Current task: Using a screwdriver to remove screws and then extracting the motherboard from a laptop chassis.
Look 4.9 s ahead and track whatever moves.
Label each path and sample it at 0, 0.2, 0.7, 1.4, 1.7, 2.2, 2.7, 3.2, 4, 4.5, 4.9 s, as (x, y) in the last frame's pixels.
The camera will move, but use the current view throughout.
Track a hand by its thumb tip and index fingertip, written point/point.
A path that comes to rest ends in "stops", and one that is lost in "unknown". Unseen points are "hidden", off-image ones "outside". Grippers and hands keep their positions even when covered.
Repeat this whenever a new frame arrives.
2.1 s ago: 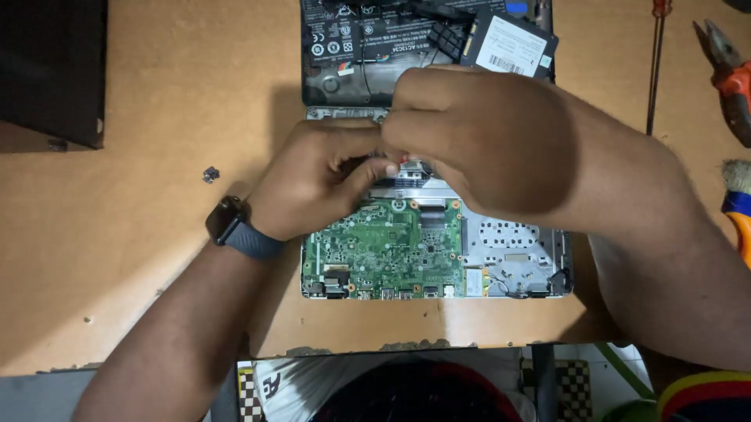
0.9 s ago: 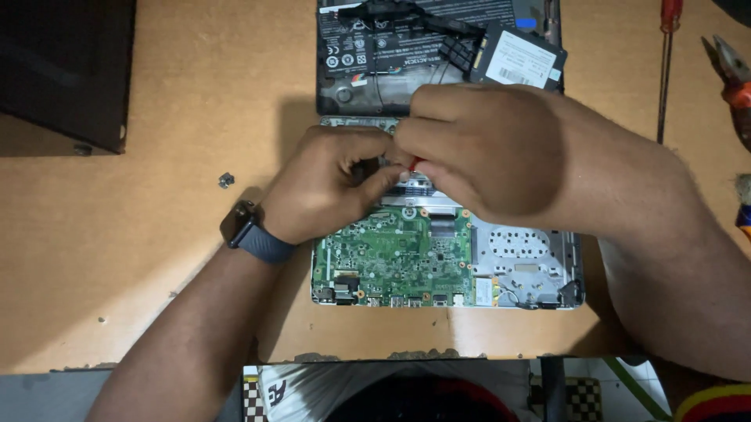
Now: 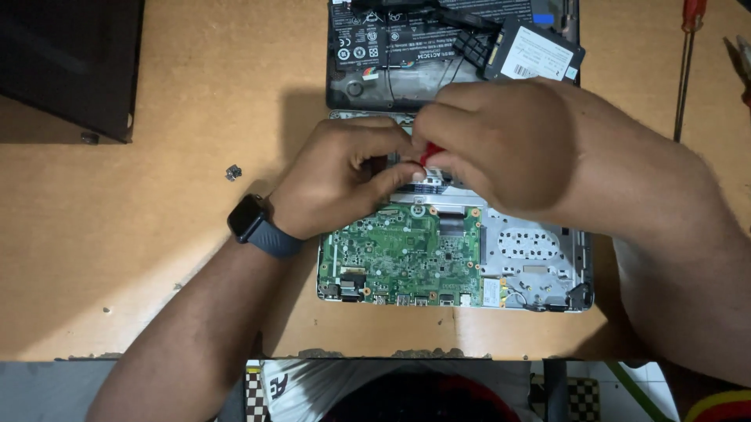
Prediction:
small red-handled screwdriver: (431, 154) (432, 154) (431, 161) (437, 157) (441, 155) (453, 135) (488, 147) (497, 152) (489, 89) (481, 85) (482, 76)
left hand: (423, 173)/(424, 167) (425, 172)/(413, 172) (397, 171)/(413, 168) (413, 178)/(416, 175) (413, 168)/(410, 171) (391, 152)/(393, 157) (215, 186)/(228, 195) (218, 172)/(233, 176) (226, 169)/(240, 165) (437, 112)/(458, 72) (465, 102)/(465, 108)
right hand: (440, 157)/(439, 155) (441, 167)/(422, 152) (454, 152)/(439, 163) (458, 147)/(445, 156) (466, 149)/(455, 154) (497, 131)/(468, 124) (516, 159)/(486, 133) (532, 143)/(493, 139) (493, 95)/(507, 93) (479, 88)/(492, 79) (479, 86)/(487, 81)

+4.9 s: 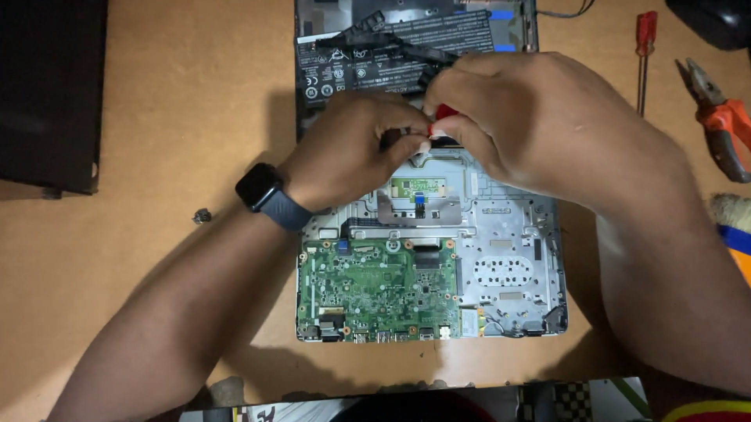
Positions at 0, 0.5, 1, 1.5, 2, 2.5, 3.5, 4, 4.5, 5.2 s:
small red-handled screwdriver: (441, 116) (440, 117) (434, 126) (451, 125) (446, 115) (436, 126) (448, 122) (444, 127) (473, 95) (568, 95)
left hand: (428, 138)/(429, 143) (429, 136)/(434, 138) (427, 138)/(437, 139) (434, 142)/(413, 151) (440, 151)/(424, 146) (433, 145)/(431, 138) (414, 149)/(416, 153) (420, 148)/(414, 148) (428, 144)/(421, 148) (250, 148)/(237, 157)
right hand: (439, 125)/(446, 120) (440, 129)/(439, 115) (454, 110)/(444, 139) (418, 146)/(469, 140) (433, 119)/(466, 133) (453, 125)/(444, 125) (432, 140)/(477, 134) (452, 128)/(453, 126) (487, 101)/(485, 80) (575, 100)/(578, 68)

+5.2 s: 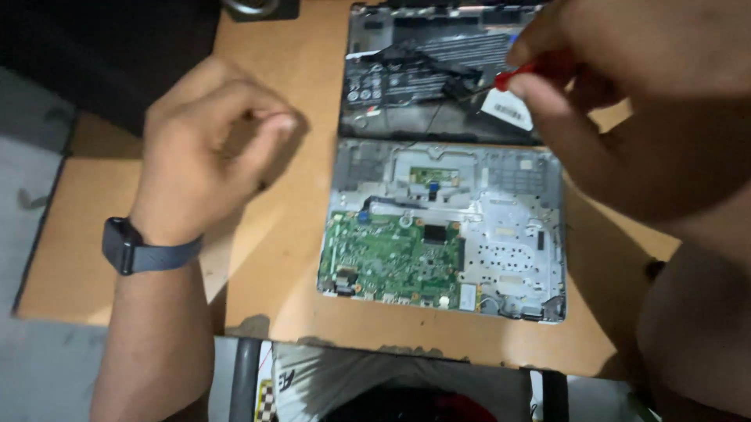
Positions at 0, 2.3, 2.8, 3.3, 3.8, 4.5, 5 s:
small red-handled screwdriver: (516, 77) hidden (466, 101) (569, 116) (562, 86) (485, 180) (494, 175)
left hand: (294, 111)/(286, 120) (391, 199)/(395, 177) (398, 171)/(386, 171) (396, 159)/(392, 162) (392, 162)/(393, 173) (395, 167)/(399, 174) (395, 156)/(397, 156)

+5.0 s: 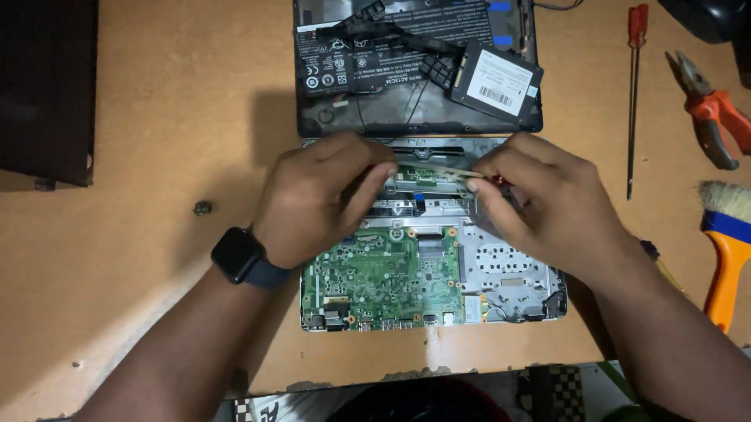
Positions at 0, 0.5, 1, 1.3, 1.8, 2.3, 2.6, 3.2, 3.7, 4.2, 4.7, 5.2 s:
small red-handled screwdriver: (498, 179) hidden hidden hidden hidden (545, 178) (547, 162) (550, 141) (554, 140) (556, 140) (543, 149) (535, 155)
metal touchpad bracket with small green board: (429, 175) (437, 156) (425, 177) (338, 71) (242, 98) (232, 109) (238, 113) (228, 119) stops
left hand: (389, 169)/(388, 168) (382, 147)/(373, 126) (382, 154)/(382, 118) (268, 81)/(245, 41) (198, 105)/(197, 85) (165, 123)/(184, 120) (188, 123)/(182, 129) (309, 159)/(305, 166) (289, 153)/(294, 147) (304, 154)/(304, 149) (348, 241)/(367, 236) (334, 228)/(364, 227)
right hand: (475, 182)/(476, 180) (485, 187)/(488, 177) (479, 198)/(481, 192) (503, 199)/(491, 187) (522, 179)/(510, 171) (513, 171)/(503, 161) (533, 158)/(505, 142) (522, 155)/(526, 112) (527, 151)/(529, 130) (530, 159)/(527, 143) (516, 158)/(520, 155) (507, 163)/(521, 165)

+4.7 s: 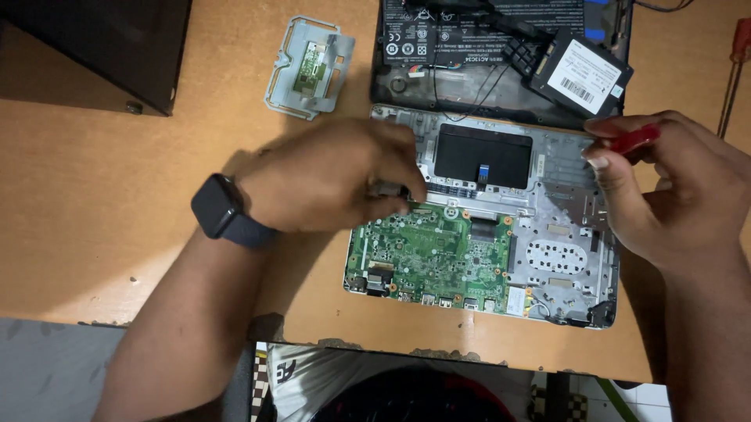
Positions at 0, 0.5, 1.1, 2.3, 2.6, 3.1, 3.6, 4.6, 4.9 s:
small red-handled screwdriver: (624, 144) (615, 149) (603, 164) (549, 240) (630, 187) (590, 207) (600, 253) (618, 343) (590, 356)
Wi-Fi card with white label: (518, 301) (518, 301) (518, 301) (518, 301) (518, 301) (518, 301) (518, 301) (554, 309) (518, 320)
left hand: (404, 207)/(423, 204) (393, 191)/(420, 197) (414, 213)/(405, 208) (422, 173)/(424, 171) (426, 178)/(434, 173) (436, 184)/(440, 177) (429, 170)/(430, 165) (490, 333)/(491, 312) (492, 319)/(478, 289)
right hand: (592, 150)/(595, 148) (582, 153)/(595, 158) (576, 174)/(579, 168) (540, 261)/(540, 222) (614, 196)/(623, 162) (586, 211)/(549, 207) (525, 344)/(523, 280) (547, 339)/(562, 303) (536, 346)/(545, 322)

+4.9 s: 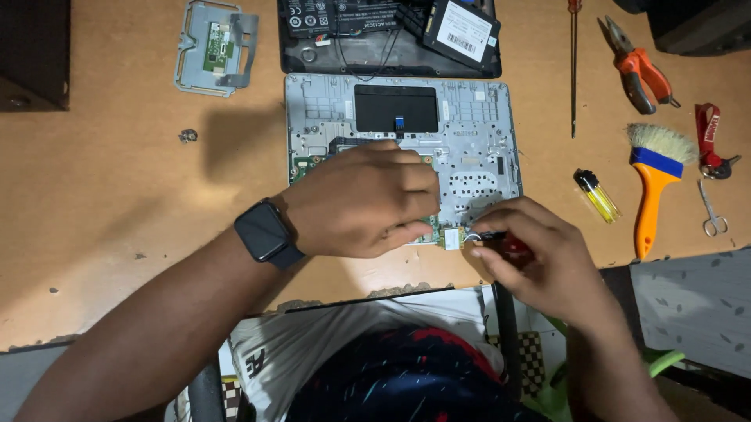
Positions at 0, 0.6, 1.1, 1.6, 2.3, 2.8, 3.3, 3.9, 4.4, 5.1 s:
small red-handled screwdriver: (513, 249) (489, 246) (488, 248) (477, 222) (462, 184) (451, 174) (452, 180) stops
left hand: (430, 235)/(414, 216) (410, 257)/(415, 165) (415, 252)/(421, 178) (406, 217)/(412, 146) (398, 174)/(388, 177) (400, 169)/(389, 179) (393, 177)/(389, 184) (394, 172)/(389, 182) stops
right hand: (471, 254)/(475, 233) (450, 260)/(452, 224) (449, 262)/(451, 216) (440, 247)/(448, 181) (444, 181)/(436, 171) (425, 175)/(430, 170) (425, 175)/(429, 171) (431, 176)/(428, 170) stops

